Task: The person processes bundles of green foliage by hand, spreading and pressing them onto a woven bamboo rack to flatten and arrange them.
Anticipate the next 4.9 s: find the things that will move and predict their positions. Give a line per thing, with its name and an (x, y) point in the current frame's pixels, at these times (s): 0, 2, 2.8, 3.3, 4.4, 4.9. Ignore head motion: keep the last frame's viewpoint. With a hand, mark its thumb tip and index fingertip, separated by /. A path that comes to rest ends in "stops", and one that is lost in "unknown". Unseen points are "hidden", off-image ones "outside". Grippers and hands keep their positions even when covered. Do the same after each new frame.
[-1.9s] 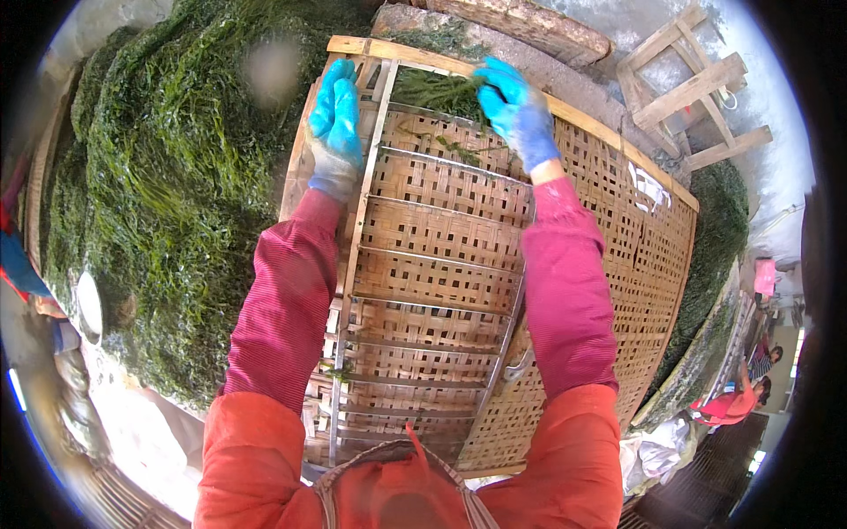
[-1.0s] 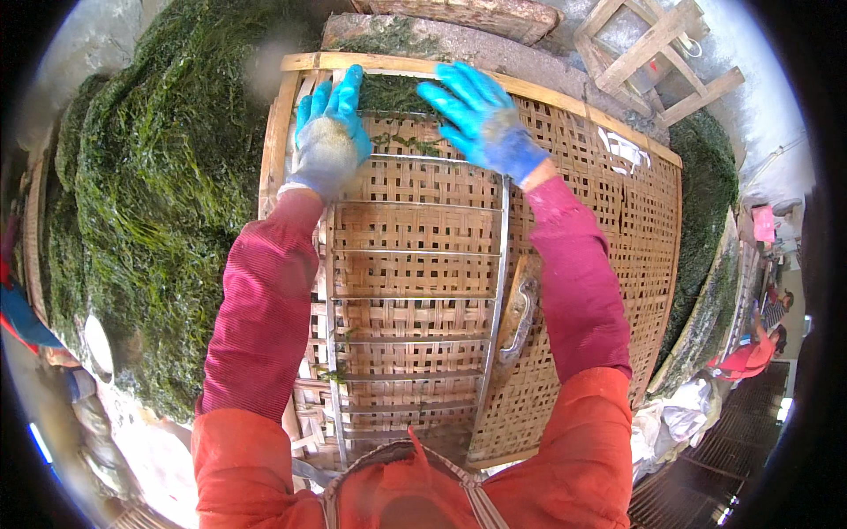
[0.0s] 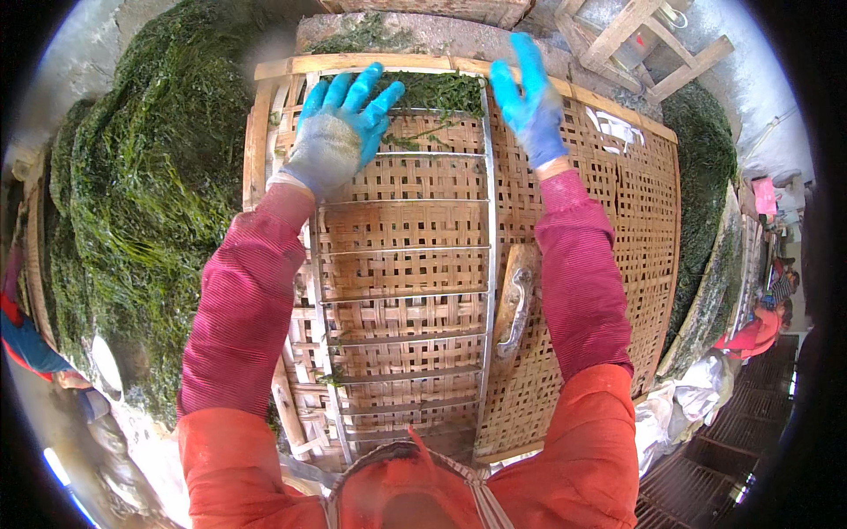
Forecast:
wooden press board with metal handle: (515, 302) (370, 99) (398, 68) (390, 85) stops
bundle of green seaweed: hidden hidden (152, 253) (136, 200) (185, 184) (140, 165)
left hand: (379, 119)/(384, 86) (383, 49)/(371, 37) (114, 290)/(99, 272) (34, 291)/(26, 272) (200, 272)/(198, 272) (196, 302)/(200, 300)
right hand: (486, 71)/(493, 44) (397, 84)/(395, 80) (419, 70)/(417, 41) (171, 299)/(155, 239) (30, 182)/(39, 197) unknown

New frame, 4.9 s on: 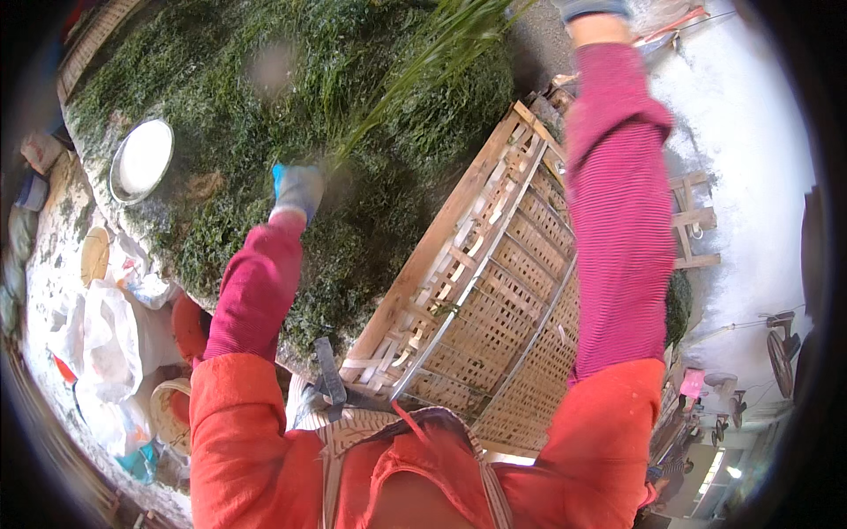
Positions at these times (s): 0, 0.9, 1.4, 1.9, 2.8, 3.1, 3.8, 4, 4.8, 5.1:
bundle of green seaweed: (423, 66) (467, 250) (533, 189) (543, 201) (537, 177) (537, 177) (540, 198) (543, 199) (543, 205) (559, 209)
left hand: (311, 182)/(309, 184) (501, 179)/(515, 185) (545, 161)/(539, 123) (543, 203)/(553, 185) (221, 285)/(225, 260) (421, 139)/(440, 115) (542, 213)/(554, 194) (543, 200)/(548, 178) (519, 155)/(516, 150) (590, 205)/(603, 210)
right hand: outside (498, 268)/(484, 263) (568, 213)/(561, 210) (592, 223)/(602, 208) (559, 224)/(564, 205) (562, 227)/(565, 211) (553, 223)/(556, 212) (565, 231)/(571, 219) (520, 192)/(525, 184) (519, 197)/(521, 188)

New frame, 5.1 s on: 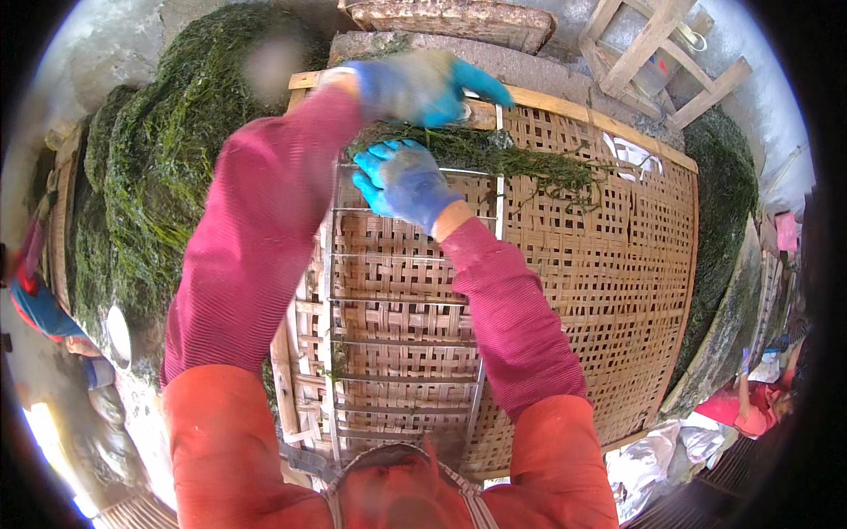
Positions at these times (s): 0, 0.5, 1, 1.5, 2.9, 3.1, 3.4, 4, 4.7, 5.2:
bundle of green seaweed: (443, 145) (422, 146) (410, 145) (415, 141) (411, 148) stops
left hand: (453, 115)/(494, 102) (370, 173)/(391, 132) (500, 180)/(491, 156) (472, 178)/(473, 150) (382, 179)/(392, 135) (369, 176)/(382, 128) (358, 172)/(367, 115) (457, 188)/(452, 147) (409, 177)/(389, 128) (408, 177)/(389, 129)
right hand: (359, 181)/(363, 164) (443, 172)/(453, 142) (507, 156)/(502, 129) (520, 191)/(510, 155) (426, 152)/(450, 120) (434, 187)/(419, 143) (414, 140)/(429, 77) (514, 181)/(508, 166) (501, 86)/(531, 89) (484, 59)/(483, 49)

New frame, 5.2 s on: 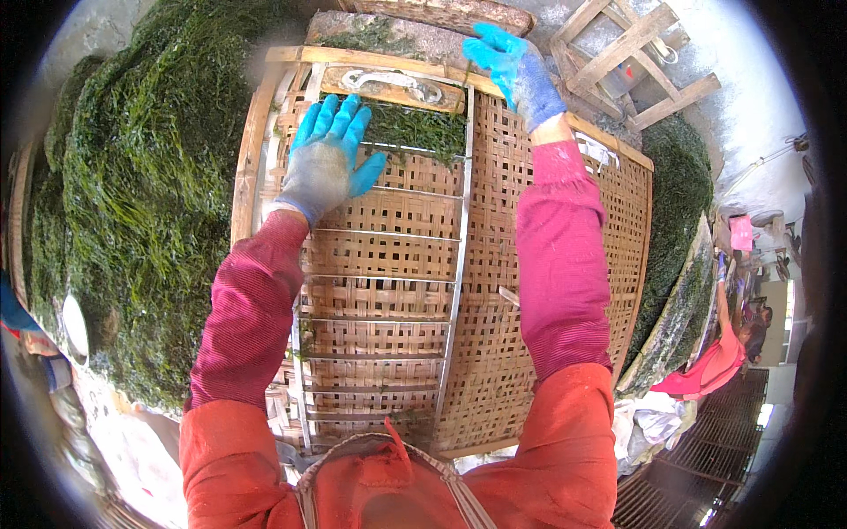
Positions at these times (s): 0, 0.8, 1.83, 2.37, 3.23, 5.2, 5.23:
wooden press board with metal handle: (393, 87) (393, 87) (402, 88) (389, 125) stops
bundle of green seaweed: hidden hidden hidden hidden (140, 210) (289, 245) (304, 217)
left hand: (377, 154)/(360, 107) (361, 137)/(355, 85) (370, 81)/(383, 57) (280, 201)/(244, 157) (112, 225)/(117, 220) (208, 211)/(246, 203) (210, 180)/(244, 176)
right hand: (464, 48)/(462, 38) (381, 119)/(395, 61) (513, 110)/(508, 92) (479, 166)/(483, 143) (211, 296)/(224, 215) (286, 288)/(270, 263) (308, 261)/(295, 240)

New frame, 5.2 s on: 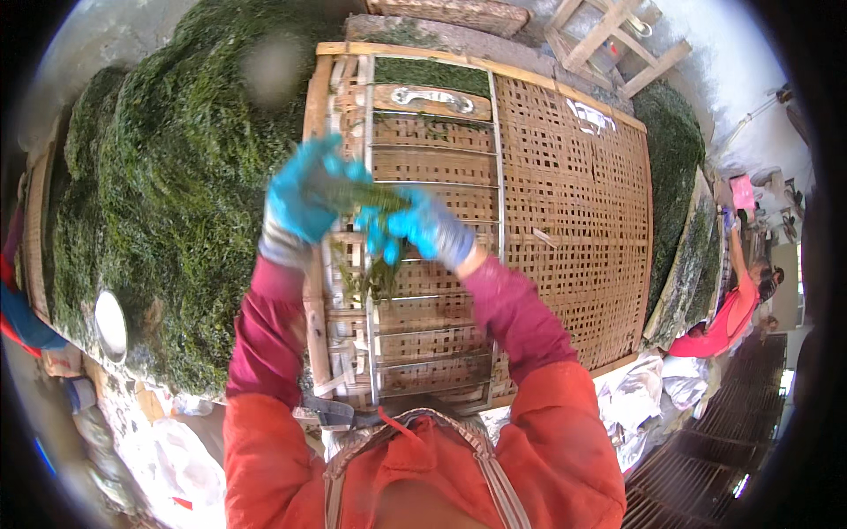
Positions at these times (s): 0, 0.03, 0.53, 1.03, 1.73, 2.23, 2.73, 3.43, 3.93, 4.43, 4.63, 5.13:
bundle of green seaweed: (364, 201) (376, 177) (426, 141) (429, 136) (416, 127) (416, 127) (429, 140) (454, 141) (433, 131) (457, 138) (450, 136) (436, 131)
left hand: (306, 161)/(339, 156) (310, 135)/(338, 133) (399, 116)/(370, 73) (414, 149)/(408, 110) (190, 352)/(180, 339) (212, 149)/(219, 113) (382, 136)/(387, 110) (349, 150)/(352, 95) (496, 150)/(500, 148) (400, 154)/(405, 117) (427, 154)/(415, 132) (256, 363)/(239, 360)
right hand: (380, 220)/(357, 207) (395, 200)/(376, 190) (467, 148)/(470, 152) (473, 151)/(467, 131) (468, 149)/(461, 127) (462, 156)/(456, 136) (481, 158)/(481, 141) (409, 144)/(405, 127) (393, 170)/(385, 149) (399, 157)/(393, 138) (468, 154)/(470, 137) (480, 149)/(481, 129)

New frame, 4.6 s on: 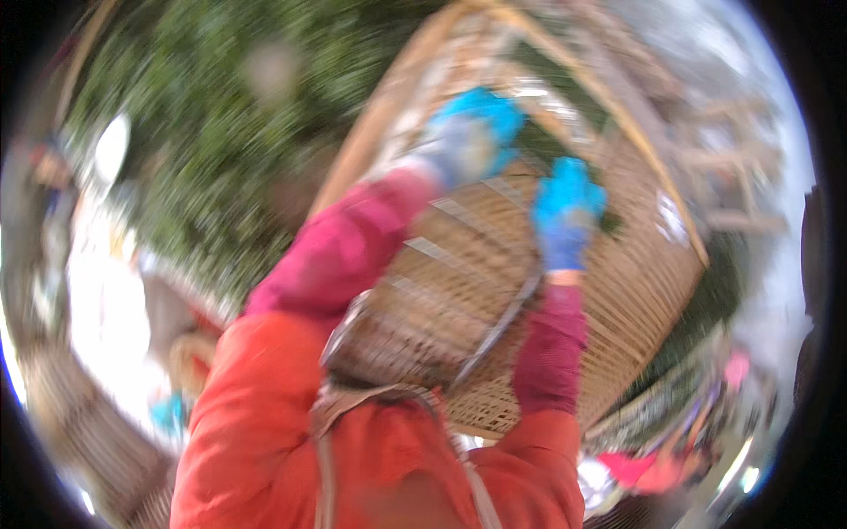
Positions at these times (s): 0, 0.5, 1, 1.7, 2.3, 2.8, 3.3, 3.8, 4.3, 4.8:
wooden press board with metal handle: (549, 108) (549, 108) (549, 108) (549, 108) (549, 108) (549, 108) (549, 108) (549, 108) (562, 104) (535, 141)
bundle of green seaweed: (540, 143) (529, 129) (529, 129) (542, 147) (533, 136) (556, 149) (566, 153) stops
left hand: (508, 148)/(509, 119) (223, 262)/(209, 250) (141, 213)/(133, 185) (511, 158)/(527, 132) (548, 206)/(542, 183) (504, 149)/(519, 120) (471, 111)/(476, 76) (500, 116)/(497, 82) (536, 78)/(557, 70) (417, 122)/(410, 72)
right hand: (548, 173)/(559, 157) (560, 173)/(572, 155) (558, 178)/(567, 159) (551, 189)/(559, 174) (585, 136)/(585, 121) (582, 175)/(592, 160) (534, 169)/(545, 132) (598, 188)/(598, 168) (622, 170)/(625, 156) (598, 187)/(608, 168)

